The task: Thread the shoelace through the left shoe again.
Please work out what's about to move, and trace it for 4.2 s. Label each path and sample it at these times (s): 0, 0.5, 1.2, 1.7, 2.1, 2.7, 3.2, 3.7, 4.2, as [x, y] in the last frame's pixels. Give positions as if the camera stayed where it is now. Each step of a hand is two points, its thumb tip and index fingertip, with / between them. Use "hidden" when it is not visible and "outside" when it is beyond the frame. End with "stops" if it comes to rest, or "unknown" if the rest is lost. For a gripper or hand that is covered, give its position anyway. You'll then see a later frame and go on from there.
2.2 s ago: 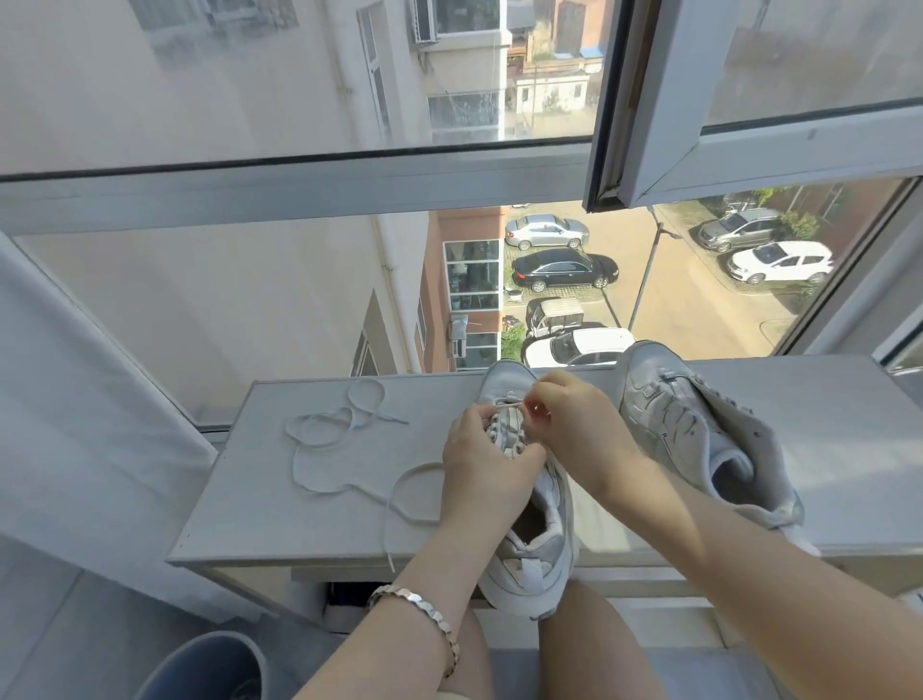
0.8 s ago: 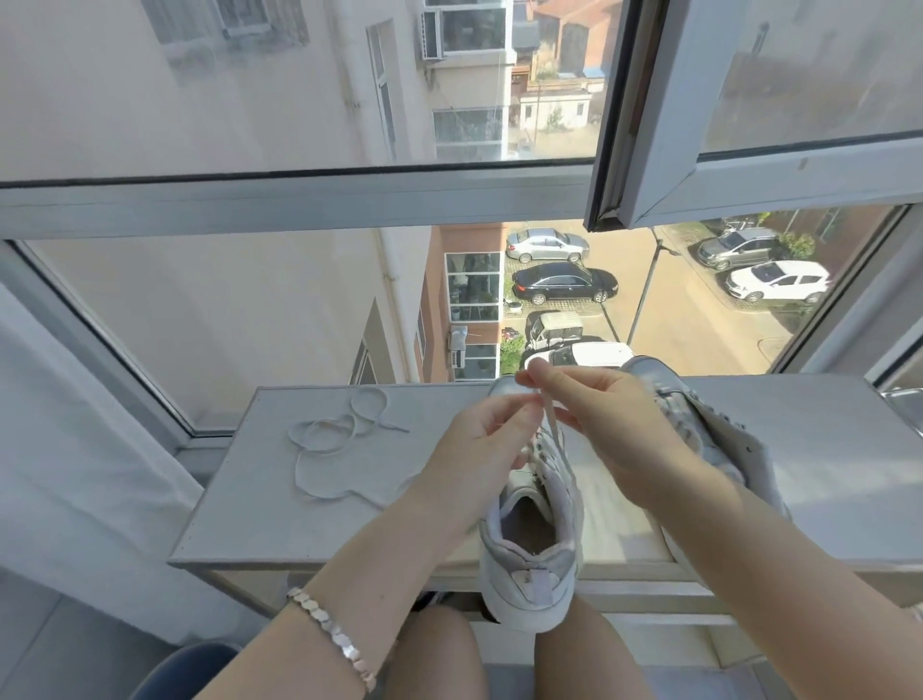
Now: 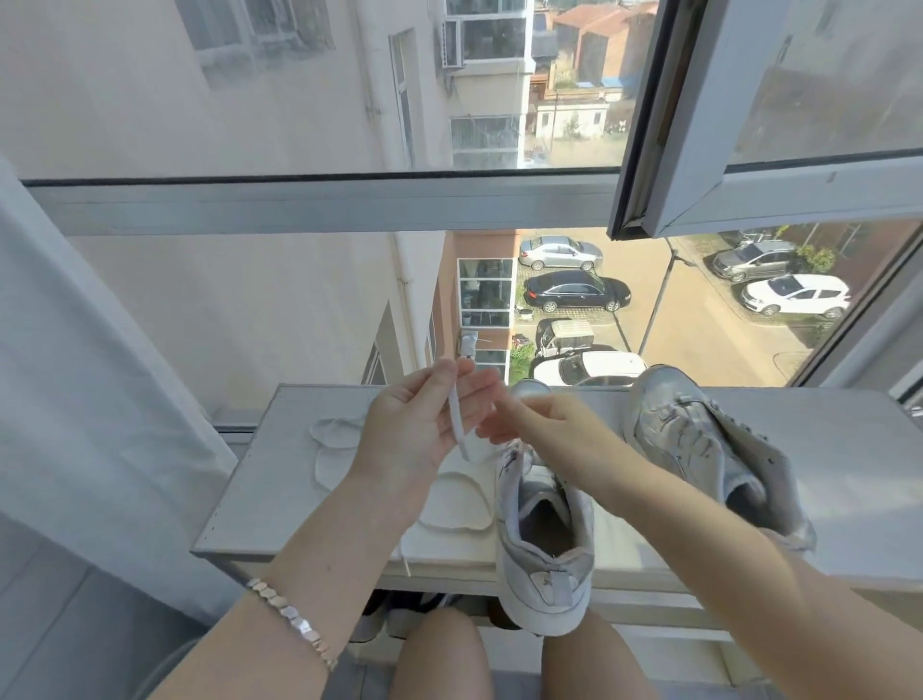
white sneaker: [544, 514] [544, 514] [545, 511] [555, 539] [565, 543] stops
white shoelace: [459, 421] [475, 383] [543, 412] [538, 425] [533, 418] [526, 420] [526, 420] [534, 419] [545, 420]
left hand: [455, 356]/[484, 366] [455, 317]/[473, 317] [528, 448]/[524, 432] [535, 454]/[538, 438] [531, 475]/[532, 447] [529, 484]/[528, 464] [531, 479]/[531, 458] [536, 483]/[538, 466] [534, 486]/[537, 464]
right hand: [492, 384]/[475, 425] [477, 420]/[482, 443] [568, 385]/[563, 379] [531, 436]/[532, 433] [528, 438]/[533, 445] [524, 444]/[532, 450] [523, 456]/[534, 458] [543, 455]/[537, 460] [538, 455]/[527, 456]

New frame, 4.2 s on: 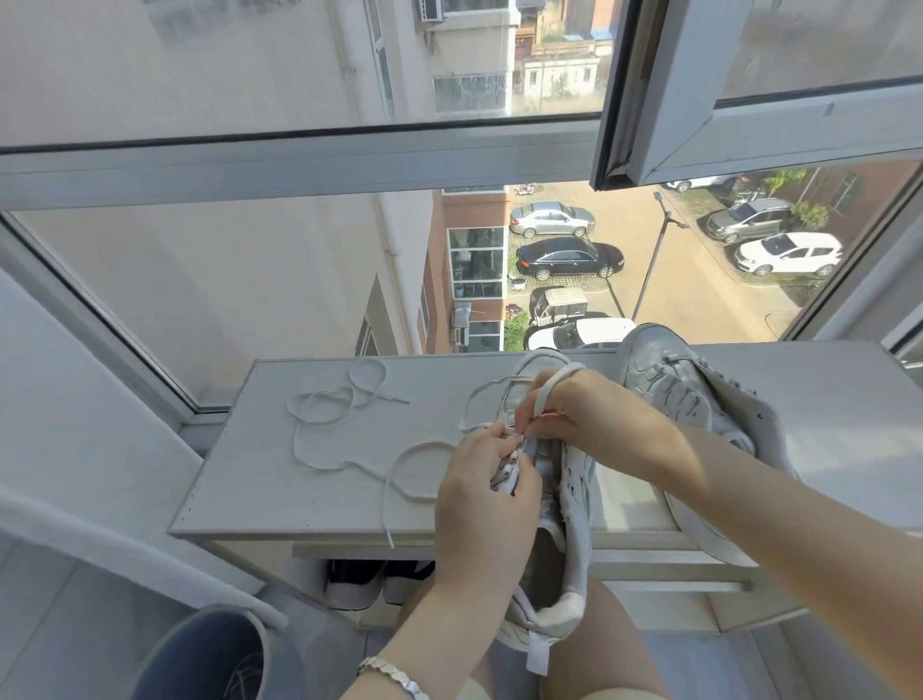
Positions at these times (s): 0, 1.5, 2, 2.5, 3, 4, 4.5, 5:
white sneaker: [551, 514] [550, 511] [554, 516] [545, 512] [519, 479] stops
white shoelace: [526, 384] [541, 391] [512, 394] [506, 408] [472, 381] [546, 397] [503, 403] [544, 393]
left hand: [516, 453]/[520, 429] [522, 449]/[527, 432] [539, 460]/[525, 460] [532, 438]/[536, 436] [466, 405]/[450, 454] [468, 408]/[468, 454] [480, 409]/[478, 456] [486, 407]/[498, 408]
right hand: [520, 420]/[510, 422] [524, 427]/[507, 424] [527, 440]/[495, 433] [516, 424]/[508, 432] [483, 343]/[473, 366] [525, 334]/[529, 372] [499, 401]/[509, 395] [548, 378]/[546, 422]

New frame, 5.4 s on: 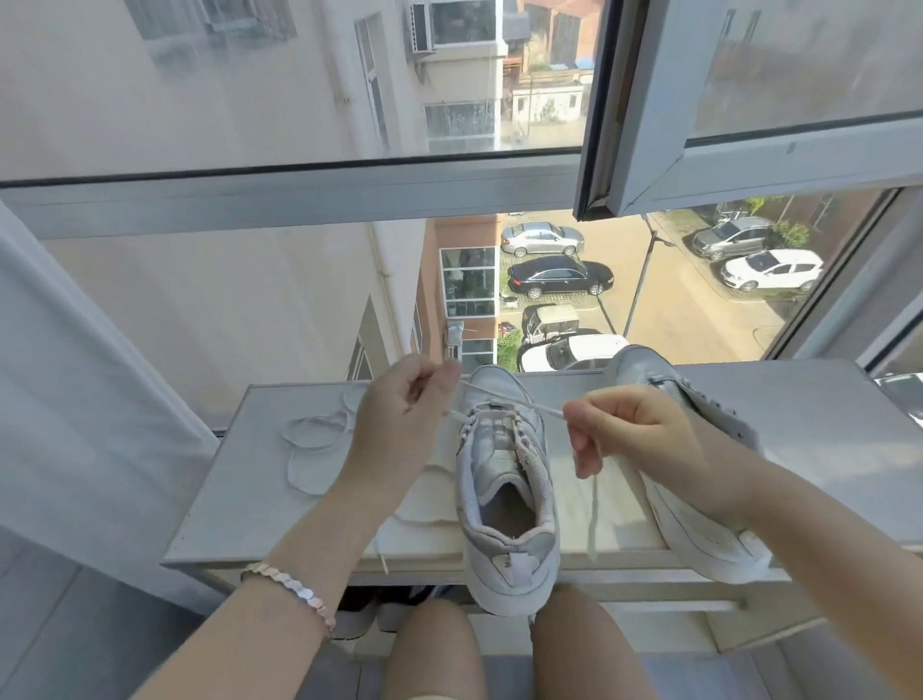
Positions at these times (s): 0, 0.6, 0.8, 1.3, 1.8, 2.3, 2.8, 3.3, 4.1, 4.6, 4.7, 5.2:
white sneaker: [506, 492] [506, 492] [506, 492] [505, 497] [513, 510] [517, 514] [519, 518] [527, 522] stops
white shoelace: [519, 403] [522, 437] [516, 427] [483, 420] [498, 432] [494, 438] [504, 440] [507, 442] [510, 447] [516, 444] [532, 438] [576, 450]
left hand: [445, 358]/[445, 396] [531, 360]/[554, 384] [512, 401]/[515, 442] [476, 377]/[481, 400] [495, 424]/[505, 438] [479, 433]/[476, 462] [513, 453]/[516, 456] [530, 481]/[531, 453] [511, 467]/[511, 461] [515, 463]/[518, 452] [516, 465]/[521, 458] [523, 473]/[523, 466]
right hand: [555, 394]/[575, 454] [500, 402]/[513, 456] [509, 431]/[498, 408] [539, 497]/[534, 477] [539, 491]/[530, 477] [543, 512]/[539, 492] [546, 495]/[545, 495] [540, 490]/[541, 489] [533, 455]/[513, 444] [522, 433]/[517, 447] [551, 400]/[542, 416] [611, 396]/[597, 395]

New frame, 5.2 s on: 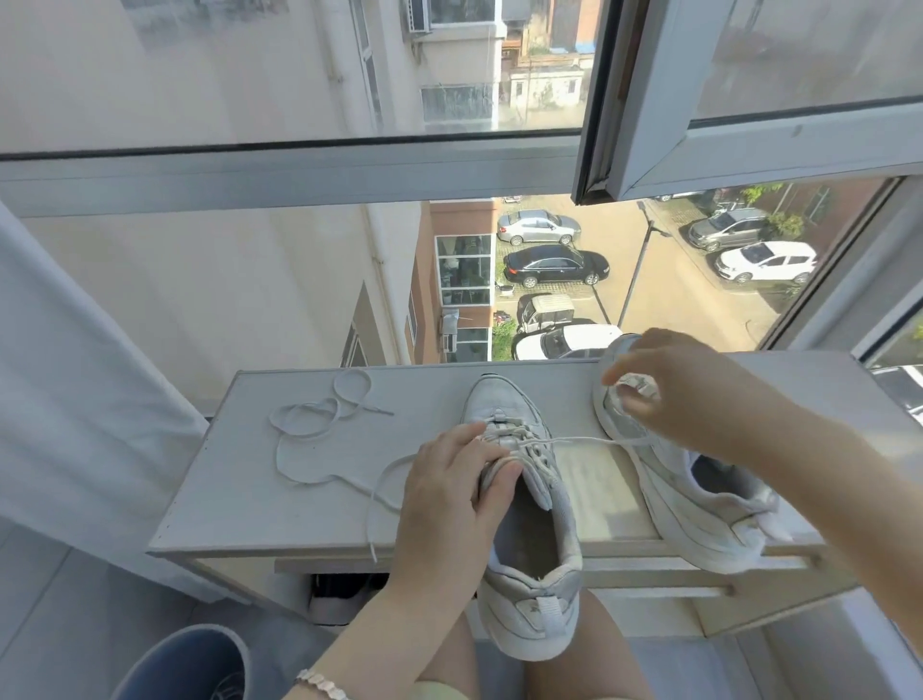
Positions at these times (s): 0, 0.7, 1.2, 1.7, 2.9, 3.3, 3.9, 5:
white sneaker: [524, 514] [527, 515] [531, 518] [525, 520] [519, 499] [519, 499] [519, 493] [501, 494]
white shoelace: [570, 440] [566, 417] [540, 444] [540, 450] [499, 391] [525, 383] [553, 393] [536, 401]
left hand: [516, 464]/[516, 456] [523, 469]/[517, 458] [521, 467]/[514, 464] [525, 462]/[511, 463] [486, 328]/[517, 334] [470, 324]/[495, 339] [523, 447]/[504, 441] [488, 461]/[480, 441]
right hand: [606, 385]/[592, 384] [626, 318]/[622, 352] [539, 433]/[565, 457] [533, 445]/[568, 471] [492, 419]/[490, 421] [544, 414]/[535, 434] [531, 393]/[532, 398] [501, 408]/[510, 414]

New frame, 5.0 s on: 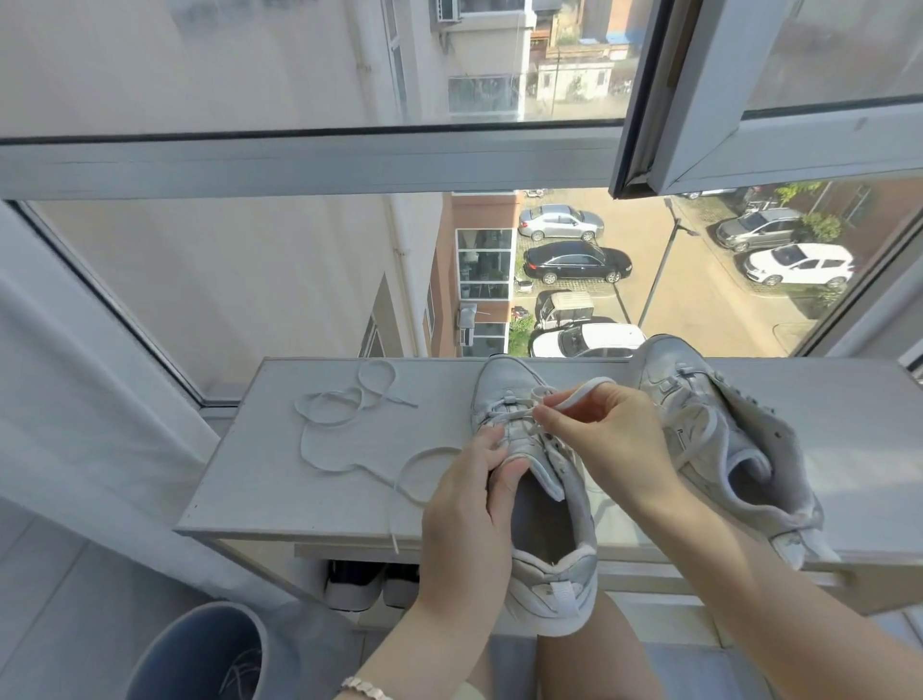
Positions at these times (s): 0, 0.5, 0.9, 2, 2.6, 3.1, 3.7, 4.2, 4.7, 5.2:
white shoelace: [567, 400] [571, 402] [572, 404] [553, 411] [554, 413] [553, 417] [528, 418] [458, 436] [523, 427] [448, 376]
left hand: [518, 460]/[507, 439] [516, 464]/[508, 447] [519, 463]/[513, 447] [500, 438]/[507, 442] [506, 436]/[510, 460] [521, 439]/[514, 446] [473, 407]/[471, 436] [392, 396]/[393, 393] [515, 431]/[511, 426] [355, 305]/[343, 341]
right hand: [530, 406]/[540, 412] [534, 405]/[543, 414] [531, 407]/[545, 417] [548, 438]/[541, 424] [552, 440]/[538, 433] [548, 443]/[539, 437] [541, 442]/[538, 430] [541, 436]/[562, 425] [540, 438]/[557, 432] [569, 416]/[575, 406]

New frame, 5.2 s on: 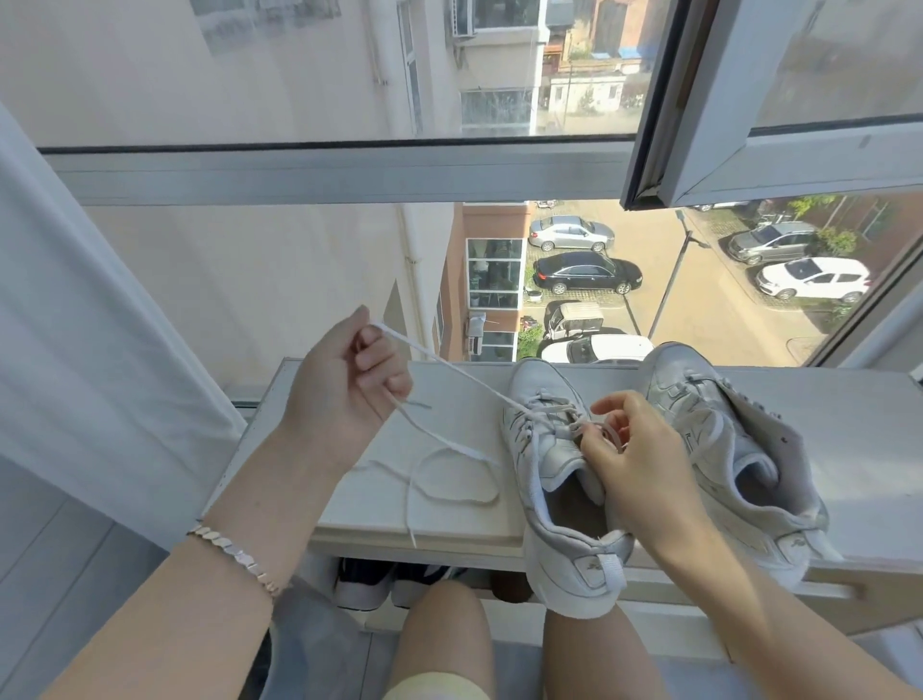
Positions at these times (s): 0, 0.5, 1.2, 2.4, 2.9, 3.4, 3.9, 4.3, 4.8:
white shoelace: [464, 375] [500, 400] [526, 417] [480, 445] [489, 442] [488, 441] [484, 440] [481, 455] [493, 434]
left hand: [378, 306]/[368, 339] [495, 325]/[506, 319] [542, 391]/[553, 419] [526, 455]/[524, 444] [519, 454]/[529, 452] [520, 455]/[531, 452] [516, 459]/[536, 457] [526, 463]/[531, 447] [522, 479]/[517, 448]
right hand: [580, 417]/[585, 408] [478, 444]/[483, 469] [509, 409]/[539, 457] [544, 482]/[527, 459] [544, 488]/[527, 461] [544, 487]/[527, 463] [541, 486]/[524, 463] [534, 476]/[526, 455] [537, 443]/[560, 449]

